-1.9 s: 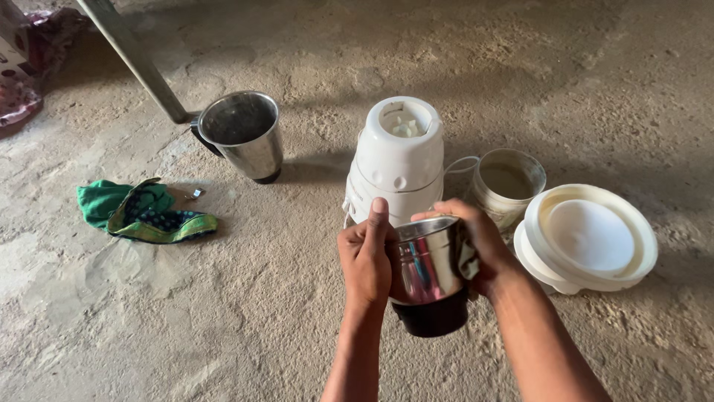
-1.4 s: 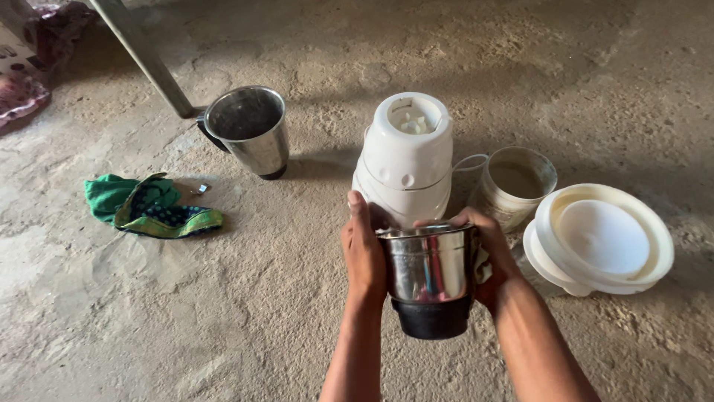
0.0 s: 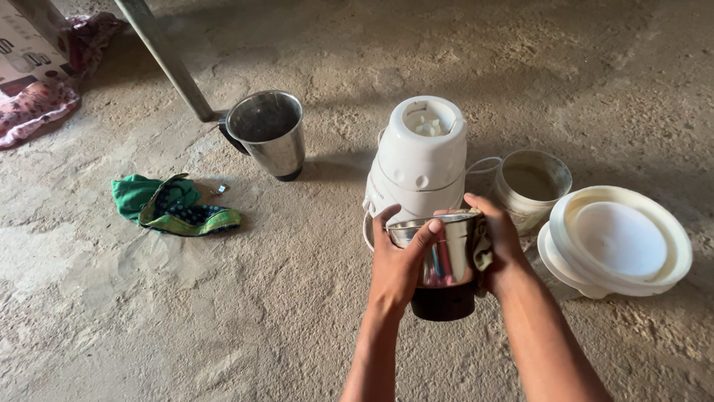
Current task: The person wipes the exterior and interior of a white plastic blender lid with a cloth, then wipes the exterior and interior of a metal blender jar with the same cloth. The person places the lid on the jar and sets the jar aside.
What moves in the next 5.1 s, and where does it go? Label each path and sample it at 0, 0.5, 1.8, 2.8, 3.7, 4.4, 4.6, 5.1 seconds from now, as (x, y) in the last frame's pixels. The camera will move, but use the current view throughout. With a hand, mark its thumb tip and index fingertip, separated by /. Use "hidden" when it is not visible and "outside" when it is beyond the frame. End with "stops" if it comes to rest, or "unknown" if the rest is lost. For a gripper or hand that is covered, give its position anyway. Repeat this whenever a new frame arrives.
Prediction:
small steel blender jar with black base: (440, 264) (433, 266) (434, 270) (433, 272) (433, 275) (435, 269) (441, 270) (435, 282)
olive green cloth: (482, 246) hidden (462, 263) (467, 257) (457, 265) (461, 261) (449, 270) (466, 274)
left hand: (437, 226)/(394, 207) (443, 224)/(379, 223) (415, 232)/(394, 229) (387, 238)/(399, 235) (396, 224)/(410, 224) (392, 211)/(389, 213) (437, 222)/(383, 215) (408, 238)/(384, 230)
right hand: (470, 194)/(439, 213) (462, 211)/(442, 222) (465, 212)/(457, 230) (463, 208)/(445, 227) (467, 210)/(448, 222) (468, 216)/(457, 234) (462, 222)/(458, 232) (466, 216)/(445, 233)

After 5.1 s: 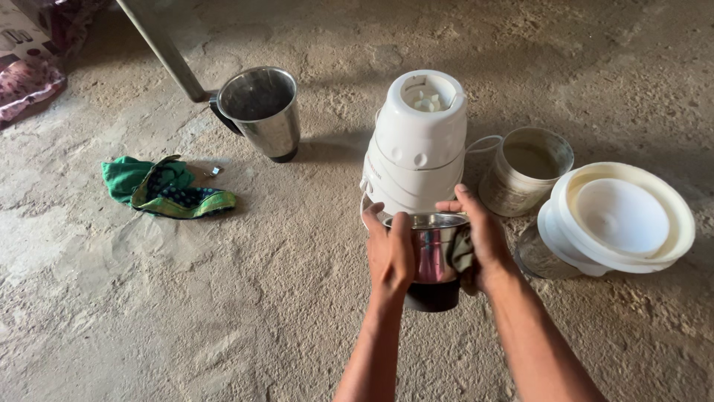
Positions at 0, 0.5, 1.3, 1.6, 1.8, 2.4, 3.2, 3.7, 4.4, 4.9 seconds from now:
small steel blender jar with black base: (431, 259) (429, 261) (429, 259) (421, 253) (396, 252) (385, 245) (392, 247) (396, 251) stops
olive green cloth: (462, 251) (460, 249) (474, 249) (479, 244) (461, 235) (410, 238) (393, 257) (394, 245) stops
left hand: (403, 216)/(380, 208) (376, 201)/(376, 211) (392, 238)/(402, 213) (390, 243)/(395, 208) (367, 248)/(378, 216) (366, 218)/(376, 204) (384, 207)/(389, 217) (398, 212)/(397, 217) stops
right hand: (462, 193)/(441, 210) (469, 193)/(446, 210) (478, 197)/(445, 211) (505, 206)/(479, 215) (497, 207)/(478, 207) (398, 243)/(408, 229) (386, 260)/(396, 239) (399, 281)/(385, 272) (421, 281)/(393, 266) (394, 309)/(384, 271)

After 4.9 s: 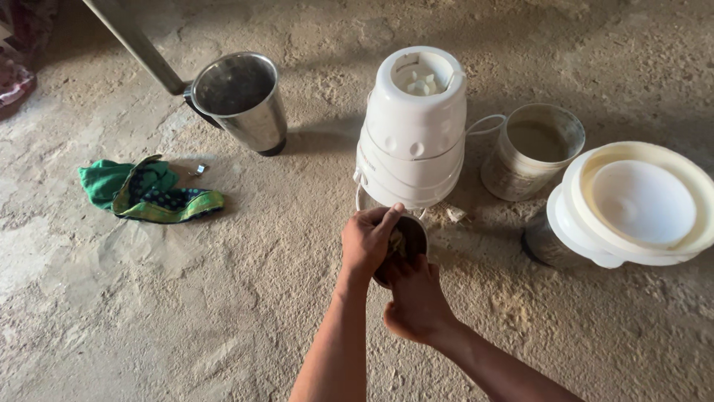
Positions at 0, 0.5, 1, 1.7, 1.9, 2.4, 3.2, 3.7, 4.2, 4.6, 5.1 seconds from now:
olive green cloth: (397, 245) (392, 241) hidden hidden hidden (381, 259) (395, 249) (389, 256) (390, 257) (399, 262) (397, 262)
left hand: (399, 207)/(397, 215) (395, 207)/(396, 212) (398, 209)/(400, 217) (394, 207)/(396, 224) (385, 209)/(391, 214) (392, 208)/(390, 209) (406, 215)/(403, 213) (403, 212)/(401, 210) (404, 213)/(400, 209) (415, 226)/(409, 218) (386, 225)/(407, 211)
right hand: (398, 310)/(386, 269) (423, 282)/(394, 268) (421, 271)/(394, 254) (389, 301)/(385, 256) (366, 309)/(367, 258) (377, 293)/(368, 252) (418, 271)/(384, 262) (388, 288)/(382, 268) (386, 267)/(375, 250) (404, 275)/(399, 253) (373, 272)/(377, 263)

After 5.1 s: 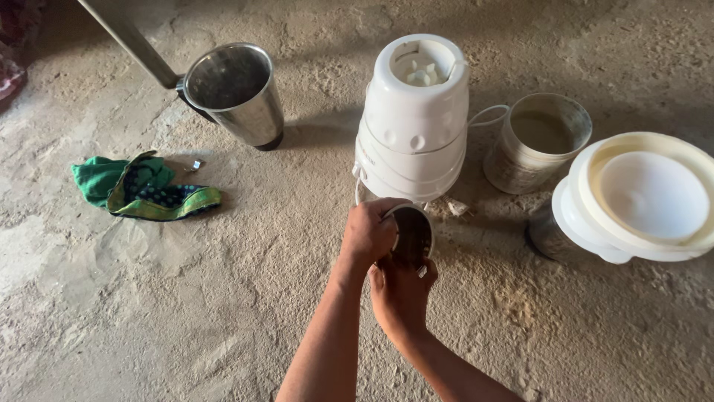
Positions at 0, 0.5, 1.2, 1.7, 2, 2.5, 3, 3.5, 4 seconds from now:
small steel blender jar with black base: (405, 238) (398, 249) (413, 241) (405, 246) (409, 249) (420, 239) (408, 244) (410, 245) (425, 233)
left hand: (386, 219)/(408, 204) (391, 226)/(411, 213) (417, 209)/(414, 204) (416, 209)/(410, 206) (426, 216)/(421, 214) (416, 201)/(417, 202) (413, 201)/(410, 211) (414, 206)/(411, 209) (417, 201)/(420, 204)
right hand: (374, 267)/(377, 258) (452, 234)/(422, 223) (385, 269)/(386, 252) (407, 269)/(393, 249) (408, 268)/(397, 251) (386, 268)/(393, 261) (399, 281)/(388, 254) (410, 268)/(394, 245) (395, 267)/(392, 241)

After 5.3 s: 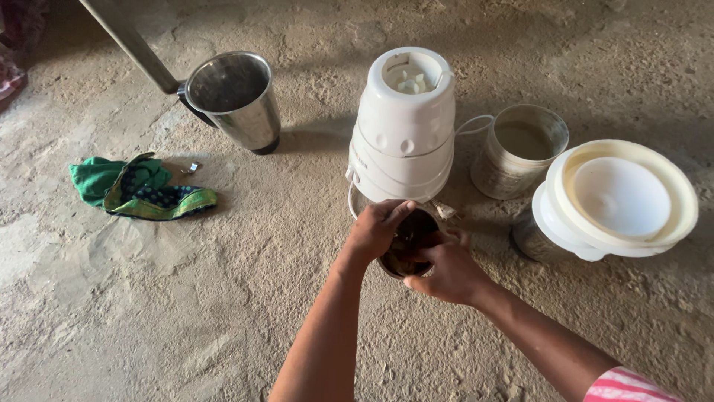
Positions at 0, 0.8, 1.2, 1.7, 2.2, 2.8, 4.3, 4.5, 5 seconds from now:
small steel blender jar with black base: (408, 240) (405, 239) (407, 235) (402, 233) (403, 231) (407, 236) (407, 234) (409, 235) (388, 246)
olive green cloth: (403, 252) (410, 223) hidden hidden hidden hidden hidden hidden hidden
left hand: (411, 205)/(411, 206) (395, 194)/(407, 204) (395, 194)/(411, 201) (388, 192)/(405, 199) (389, 190)/(403, 198) (395, 195)/(408, 203) (392, 196)/(406, 200) (395, 199)/(408, 203) (342, 216)/(359, 213)
right hand: (408, 281)/(400, 261) (420, 237)/(427, 225) (400, 247)/(391, 226) (406, 241)/(401, 219) (396, 246)/(401, 243) (397, 248)/(408, 228) (382, 239)/(385, 235) (379, 248)/(388, 235) (394, 269)/(391, 238)

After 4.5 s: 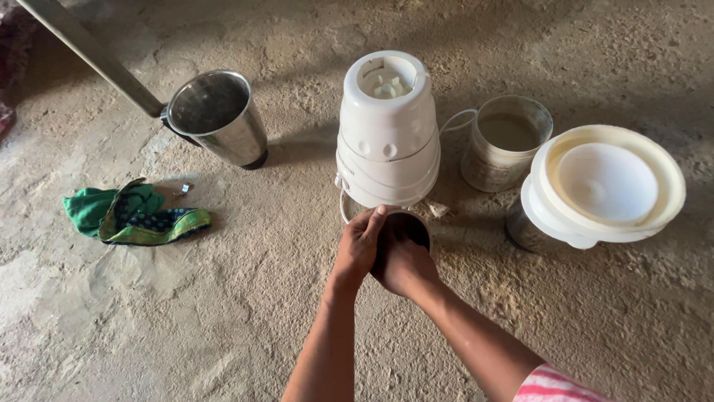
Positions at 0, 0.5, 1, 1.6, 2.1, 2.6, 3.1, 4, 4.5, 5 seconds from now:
small steel blender jar with black base: (398, 241) (380, 253) (371, 258) (378, 249) (375, 248) (377, 245) (386, 247) (380, 253) (386, 247) (400, 248)
olive green cloth: hidden hidden hidden hidden hidden hidden hidden (403, 232) (409, 215) (409, 224)
left hand: (380, 207)/(395, 209) (329, 229)/(348, 223) (331, 227)/(364, 229) (333, 226)/(353, 237) (327, 235)/(349, 226) (327, 237)/(348, 225) (331, 223)/(343, 215) (351, 227)/(366, 220) (362, 216)/(374, 213) (389, 213)/(388, 205)
right hand: (371, 257)/(379, 241) (388, 276)/(383, 245) (388, 272)/(372, 274) (383, 261)/(381, 268) (384, 257)/(387, 260) (393, 252)/(382, 244) (401, 259)/(391, 254) (431, 213)/(416, 201) (420, 232)/(414, 187) (411, 224)/(405, 203)

